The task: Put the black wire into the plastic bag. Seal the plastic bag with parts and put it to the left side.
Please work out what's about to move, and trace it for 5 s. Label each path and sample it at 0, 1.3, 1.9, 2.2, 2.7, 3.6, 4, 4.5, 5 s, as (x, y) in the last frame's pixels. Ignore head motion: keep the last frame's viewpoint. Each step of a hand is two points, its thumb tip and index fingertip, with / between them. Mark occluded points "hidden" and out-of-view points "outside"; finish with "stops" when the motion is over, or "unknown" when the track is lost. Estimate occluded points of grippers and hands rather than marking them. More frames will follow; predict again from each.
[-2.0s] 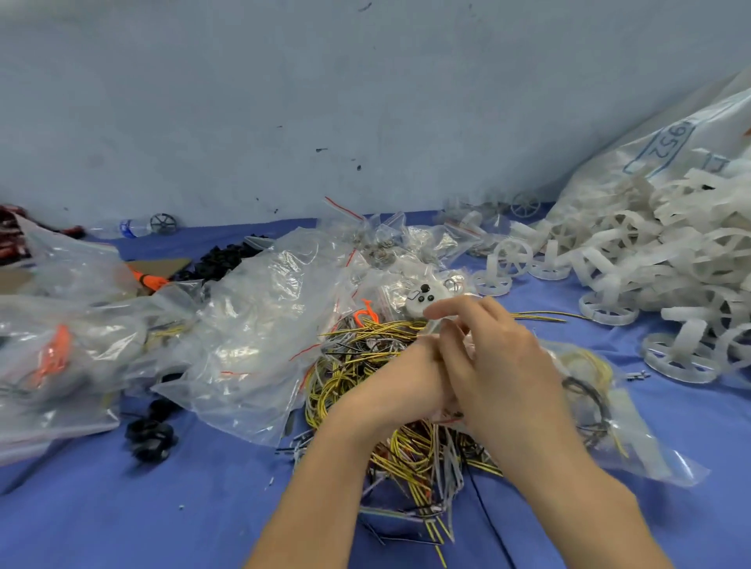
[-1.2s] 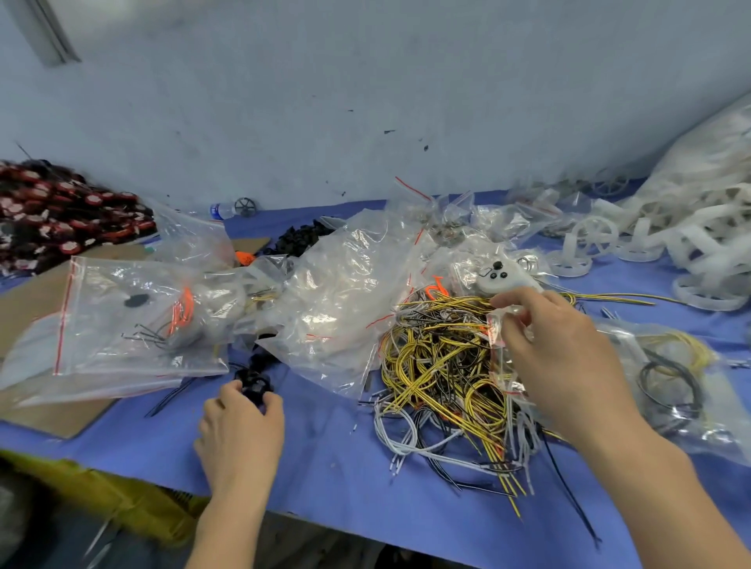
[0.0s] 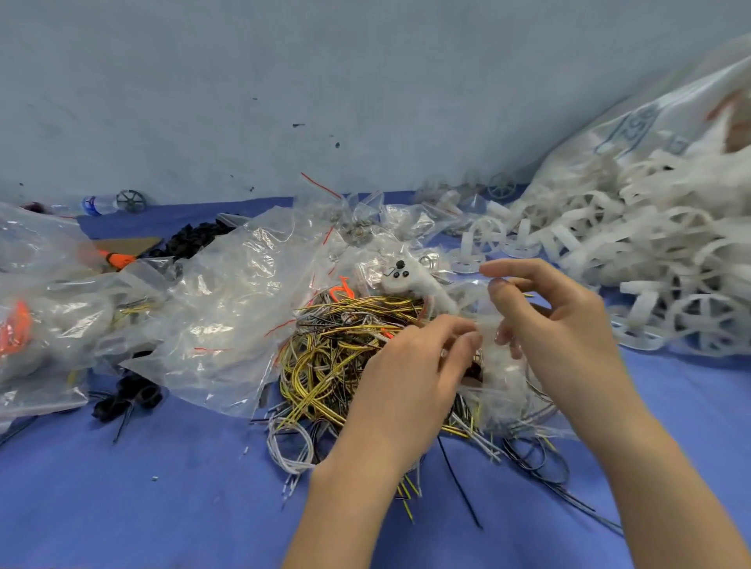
clear zip bag filled with parts: (507, 370) (534, 283) (461, 328) (461, 331) (462, 326) (467, 323) (466, 324) (468, 325) (469, 332)
small black plastic part: (472, 371) hidden hidden (442, 347) (440, 350) stops
left hand: (476, 334)/(480, 330) (448, 192)/(450, 202) (375, 237)/(374, 220) (374, 241)/(381, 253) (364, 220)/(376, 241) (388, 223)/(398, 240) (406, 227)/(411, 237) (426, 232)/(428, 254) (442, 232)/(449, 261)
right hand: (492, 283)/(480, 272) (620, 172)/(602, 154) (517, 222)/(509, 233) (537, 215)/(522, 226) (551, 201)/(528, 215) (555, 200)/(536, 217) (555, 200)/(534, 216) (550, 203)/(531, 221) (489, 229)/(475, 240)

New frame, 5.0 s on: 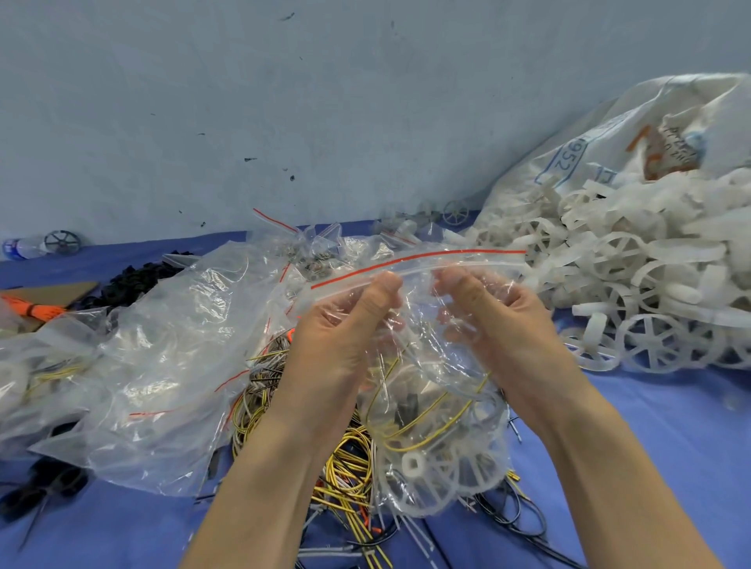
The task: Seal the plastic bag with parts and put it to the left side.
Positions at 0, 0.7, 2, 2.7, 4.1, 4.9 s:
left hand: (396, 278)/(406, 304) (407, 275)/(415, 305) (417, 272)/(424, 304) (422, 276)/(434, 293) (410, 274)/(417, 289) (412, 272)/(419, 291)
right hand: (443, 273)/(431, 282) (446, 269)/(435, 291) (439, 277)/(434, 290) (433, 267)/(438, 306) (500, 242)/(471, 263) (489, 250)/(470, 269)

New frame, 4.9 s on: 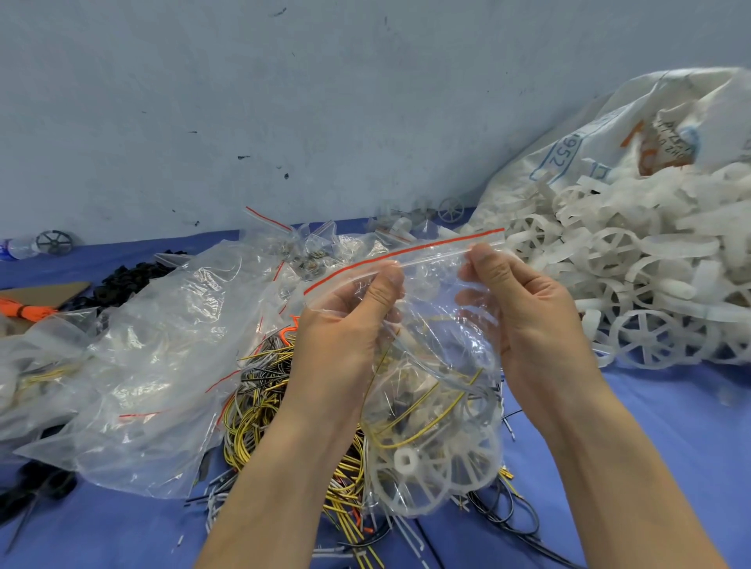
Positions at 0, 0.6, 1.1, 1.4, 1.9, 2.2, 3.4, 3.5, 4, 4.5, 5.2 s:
clear zip bag filled with parts: (429, 378) (429, 381) (428, 380) (429, 384) (429, 388) (429, 389) (434, 371) (436, 371) (430, 365) (335, 400) outside
left hand: (400, 269)/(409, 288) (404, 269)/(410, 292) (409, 270)/(415, 291) (416, 272)/(426, 290) (421, 268)/(433, 284) (418, 273)/(434, 287) (358, 271)/(362, 290) (358, 271)/(364, 291) (333, 267)/(358, 283) (344, 280)/(354, 305) outside
right hand: (478, 246)/(460, 265) (462, 254)/(450, 271) (453, 257)/(442, 274) (434, 265)/(427, 284) (430, 268)/(416, 284) (427, 270)/(420, 296) (499, 240)/(491, 266) (512, 238)/(498, 264) (533, 231)/(502, 249) (366, 200)/(349, 239) (342, 288)/(327, 258)

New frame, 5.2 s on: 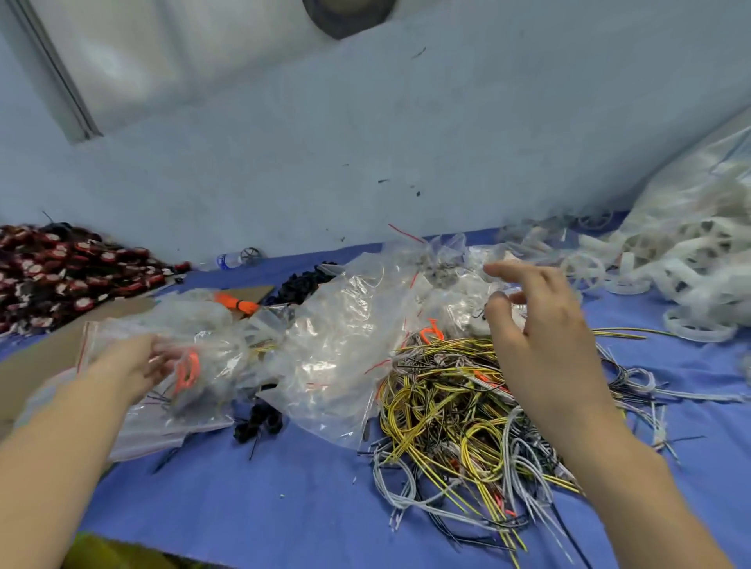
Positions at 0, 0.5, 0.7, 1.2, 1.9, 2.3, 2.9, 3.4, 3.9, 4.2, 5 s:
clear zip bag filled with parts: (188, 334) (322, 325) stops
clear zip bag with red strip: (340, 350) (340, 350) (346, 350) (390, 279) (570, 317) (555, 334) (654, 399) (659, 393) (659, 390) stops
left hand: (154, 345)/(165, 342) (260, 429)/(310, 389) (270, 443)/(294, 418) (387, 175)/(383, 195) (484, 321)/(481, 314) (457, 327)/(446, 310) (550, 352)/(561, 357) (558, 343)/(584, 358) (541, 343)/(563, 354) (553, 341)/(572, 357) (544, 340)/(573, 350)
right hand: (494, 294)/(480, 269) (485, 308)/(471, 284) (491, 308)/(474, 284) (503, 278)/(486, 237) (684, 300)/(650, 286) (687, 325)/(668, 309) (547, 351)/(551, 354) (554, 370)/(554, 349) (560, 357)/(544, 348) (558, 359)/(542, 349) (558, 358)/(549, 353)

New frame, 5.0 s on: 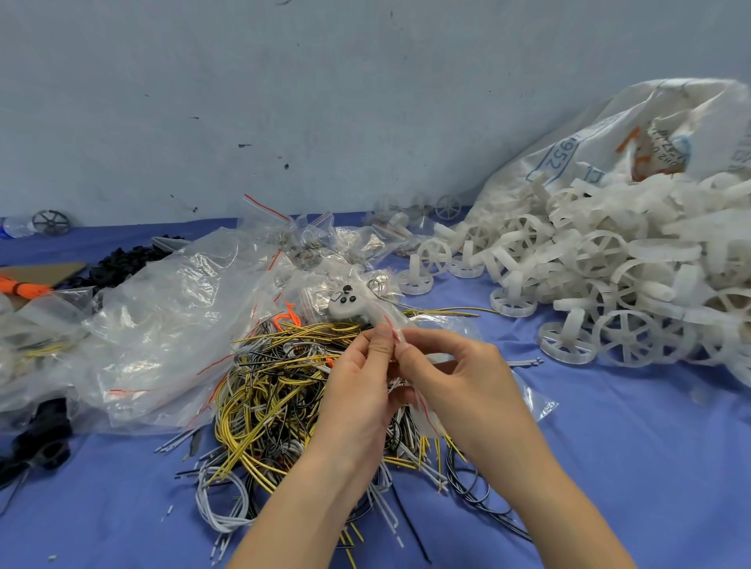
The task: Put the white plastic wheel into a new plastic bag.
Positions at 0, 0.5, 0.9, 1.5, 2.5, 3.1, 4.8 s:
clear zip bag with red strip: (475, 364) (457, 364) (447, 350) (459, 358) (489, 376) (483, 378) (519, 376)
coiled gray wire: (381, 493) (381, 493) (381, 493) (381, 493) (373, 467) (381, 371) hidden
left hand: (389, 323)/(414, 332) (400, 327)/(411, 349) (395, 323)/(405, 337) (436, 358)/(442, 374) (367, 425)/(395, 420) (382, 366)/(387, 369) (471, 369)/(500, 383)
right hand: (398, 341)/(391, 336) (434, 334)/(426, 354) (454, 313)/(450, 329) (475, 321)/(469, 294) (482, 327)/(475, 312) (473, 329)/(466, 319) (449, 346)/(440, 332)

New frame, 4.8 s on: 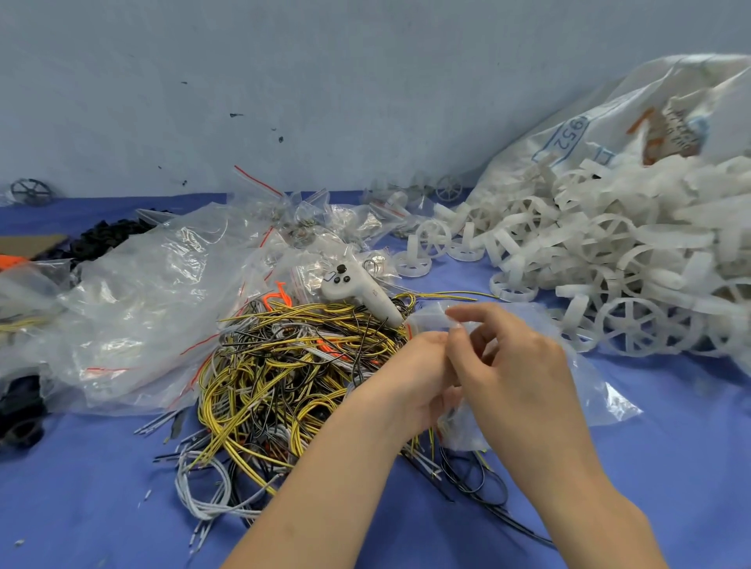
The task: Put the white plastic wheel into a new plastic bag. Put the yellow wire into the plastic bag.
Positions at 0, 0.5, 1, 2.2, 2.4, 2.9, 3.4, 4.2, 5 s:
clear zip bag with red strip: (522, 364) (540, 367) (506, 373) (507, 380) (506, 379) (509, 380) (508, 378) (523, 383) (509, 366)
coiled yellow wire: hidden hidden hidden (364, 312) (364, 312) (373, 331) (298, 228) (455, 361) (464, 340)
left hand: (470, 355)/(500, 371) (467, 334)/(483, 338) (469, 327)/(487, 339) (367, 354)/(374, 351) (356, 337)/(366, 321) (368, 325)/(379, 318) (282, 209)/(291, 188) (447, 316)/(446, 316) (458, 354)/(454, 352)
right hand: (449, 331)/(439, 315) (453, 327)/(438, 314) (474, 318)/(458, 309) (472, 343)/(463, 352) (473, 343)/(462, 352) (479, 342)/(466, 348) (479, 330)/(464, 333) (460, 330)/(453, 337) (487, 312)/(483, 325)

